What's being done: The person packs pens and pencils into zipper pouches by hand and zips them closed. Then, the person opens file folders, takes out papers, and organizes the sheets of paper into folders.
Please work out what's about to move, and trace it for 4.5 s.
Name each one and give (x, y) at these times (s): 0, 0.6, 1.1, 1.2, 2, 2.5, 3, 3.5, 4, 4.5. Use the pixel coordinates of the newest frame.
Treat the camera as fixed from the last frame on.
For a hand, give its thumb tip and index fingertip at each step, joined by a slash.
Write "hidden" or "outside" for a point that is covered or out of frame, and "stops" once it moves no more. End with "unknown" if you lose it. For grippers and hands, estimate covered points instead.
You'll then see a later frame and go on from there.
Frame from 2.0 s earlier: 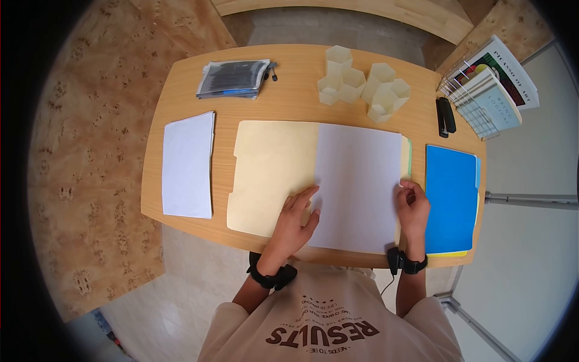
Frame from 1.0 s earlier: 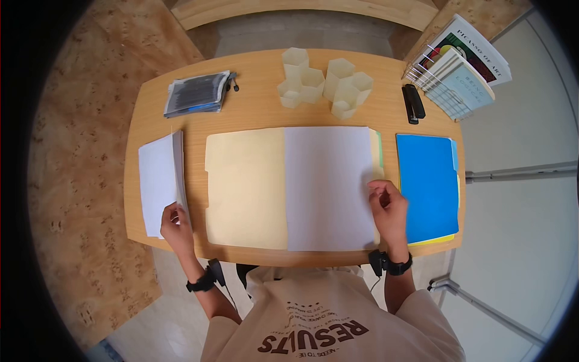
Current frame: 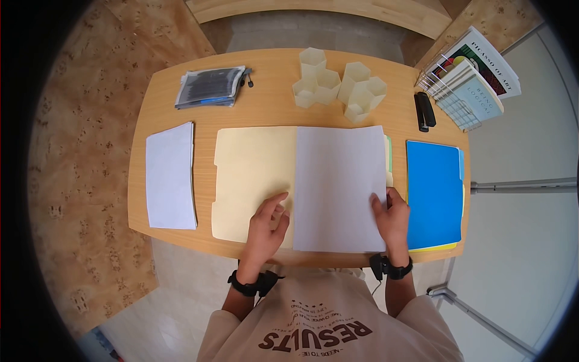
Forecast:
white sheet of paper: (170, 177) (170, 177) (169, 174) (169, 174) (167, 178) (168, 178) (169, 178) (210, 178) (335, 191) (342, 188)
left hand: (284, 215)/(285, 196) (205, 197)/(191, 181) (189, 200)/(181, 190) (188, 200)/(181, 190) (191, 204)/(183, 197) (191, 209)/(184, 198) (190, 211)/(185, 203) (240, 217)/(236, 212) (310, 229)/(311, 214) (295, 216)/(288, 189)
right hand: (374, 195)/(380, 194) (391, 197)/(393, 192) (407, 196)/(411, 189) (422, 196)/(429, 188) (404, 195)/(402, 190) (404, 193)/(402, 190) (400, 189)/(398, 189) (366, 208)/(359, 198) (372, 199)/(375, 196) (382, 192)/(384, 190)

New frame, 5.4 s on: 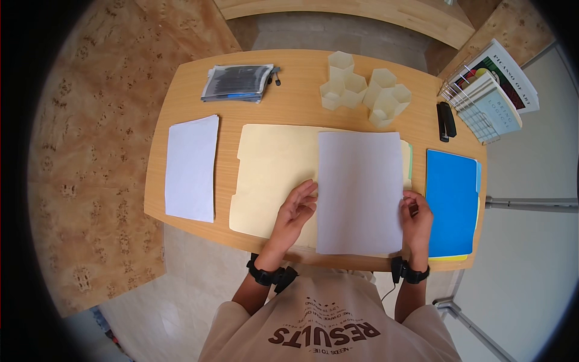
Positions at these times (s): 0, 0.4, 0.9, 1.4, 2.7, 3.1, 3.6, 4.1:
white sheet of paper: (191, 169) (191, 169) (191, 169) (190, 167) (359, 190) stops
left hand: (312, 205)/(312, 182) (315, 203)/(314, 178) (296, 192)/(296, 169) (210, 188)/(199, 178) (316, 211)/(314, 190) (318, 212)/(315, 191) (255, 191)/(243, 171) (207, 186)/(199, 180)
right hand: (405, 203)/(406, 194) (405, 208)/(406, 199) (405, 211)/(405, 203) (405, 208)/(403, 200) (395, 205)/(397, 201) (394, 204)/(397, 202) (412, 203)/(415, 194) (415, 202)/(415, 193)

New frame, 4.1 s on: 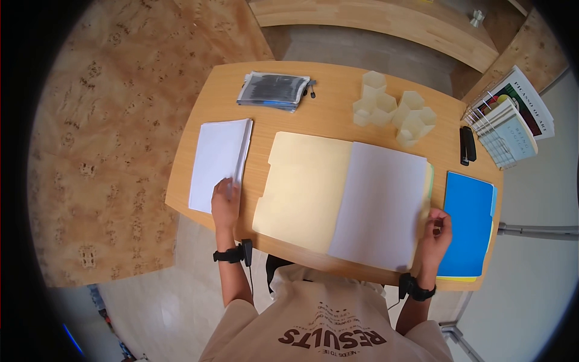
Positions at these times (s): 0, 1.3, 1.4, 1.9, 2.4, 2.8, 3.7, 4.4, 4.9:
white sheet of paper: (218, 165) (382, 205) (383, 206) (382, 204) (383, 204) (381, 204) (381, 204) hidden hidden
white sheet of paper: hidden (219, 167) (219, 167) (219, 167) (219, 167) (219, 167) (304, 186) (380, 206) (382, 206)
left hand: (235, 186)/(227, 179) (342, 220)/(341, 198) (342, 220)/(341, 198) (342, 220)/(340, 200) (343, 221)/(340, 201) (252, 185)/(238, 171) (324, 217)/(323, 210) (261, 188)/(258, 179) (251, 180)/(255, 176)
right hand: (432, 220)/(433, 212) (412, 223)/(412, 209) (412, 223)/(412, 210) (412, 221)/(412, 211) (412, 222)/(411, 211) (432, 223)/(435, 210) (375, 228)/(373, 214) (418, 218)/(418, 216) (419, 218)/(418, 218)

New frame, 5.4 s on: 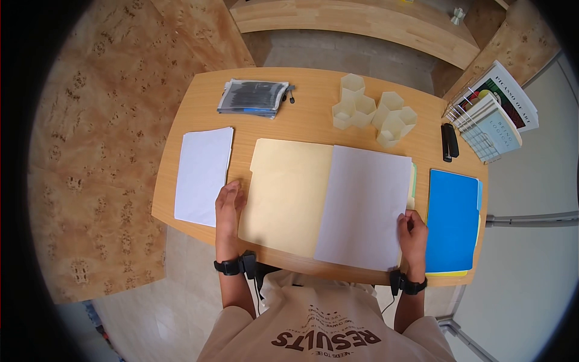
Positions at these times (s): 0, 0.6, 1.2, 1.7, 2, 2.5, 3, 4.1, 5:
manila file folder: (303, 199) (303, 199) (306, 198) (338, 199) (367, 209) (366, 208) (370, 211) (453, 222) (493, 235)
stack of folders with blue and yellow ones: (452, 221) (452, 221) (452, 221) (452, 221) (452, 221) (452, 221) (452, 221) (452, 221) (495, 232)
left hand: (233, 186)/(239, 182) (237, 184)/(241, 182) (227, 184)/(235, 177) (325, 229)/(331, 205) (338, 232)/(342, 211) (338, 232)/(342, 212) (347, 235)/(348, 208) (342, 239)/(351, 228) (440, 239)/(443, 238)
right hand: (403, 216)/(402, 216) (403, 216)/(402, 216) (403, 215)/(403, 216) (402, 215)/(403, 217) (404, 217)/(402, 214) (407, 223)/(409, 217) (404, 226)/(410, 217) (475, 235)/(478, 235) (485, 247)/(488, 242)

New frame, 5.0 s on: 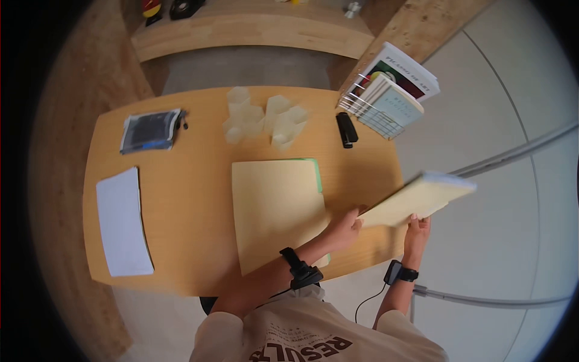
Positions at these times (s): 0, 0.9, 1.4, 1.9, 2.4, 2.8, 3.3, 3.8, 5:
manila file folder: (416, 201) (417, 236) (409, 230) (403, 194) (400, 206) (385, 206) (375, 207) stops
manila file folder: (279, 213) (279, 213) (279, 213) (279, 213) (279, 213) (279, 213) (279, 213) (280, 217) (230, 217)
stack of folders with blue and yellow ones: (416, 197) (418, 224) (409, 220) (399, 193) (395, 205) (385, 205) (375, 207) stops
left hand: (360, 221)/(363, 219) (411, 233)/(419, 201) (386, 223)/(388, 200) (380, 215)/(371, 209) (389, 227)/(380, 227) (364, 219)/(361, 219) (275, 236)/(282, 227) (240, 250)/(240, 233) (145, 256)/(130, 247)
right hand: (412, 213)/(413, 208) (398, 217)/(398, 218) (400, 215)/(399, 214) (400, 223)/(399, 216) (394, 228)/(391, 222) (404, 231)/(402, 228) (406, 226)/(407, 219) (329, 224)/(325, 219) (242, 250)/(230, 229)

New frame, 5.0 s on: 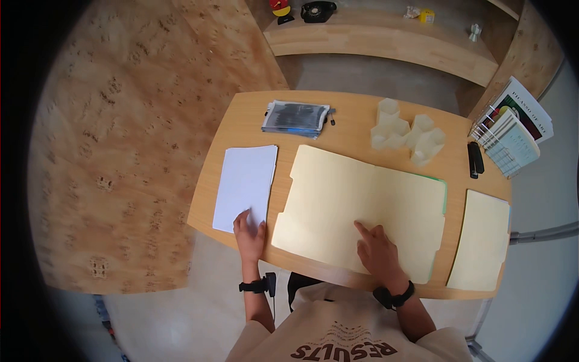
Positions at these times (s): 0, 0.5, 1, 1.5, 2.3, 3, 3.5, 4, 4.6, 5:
manila file folder: (362, 213) (368, 217) (371, 218) (371, 218) (340, 214) (345, 210) (341, 207) (345, 205) (369, 222) (402, 226)
white sheet of paper: (244, 187) (245, 187) (246, 185) (374, 214) (402, 225) (400, 225) (400, 225) (400, 225) (402, 225) hidden
left hand: (262, 223)/(249, 210) (263, 223)/(251, 210) (261, 218)/(255, 211) (383, 257)/(386, 246) (267, 192)/(283, 198) (256, 194)/(282, 189) (284, 214)/(312, 210) (298, 214)/(324, 212) (344, 226)/(361, 223) (369, 242)/(376, 230)
right hand: (362, 244)/(359, 223) (367, 242)/(364, 224) (367, 244)/(367, 229) (405, 235)/(406, 233) (436, 242)/(436, 239) stops

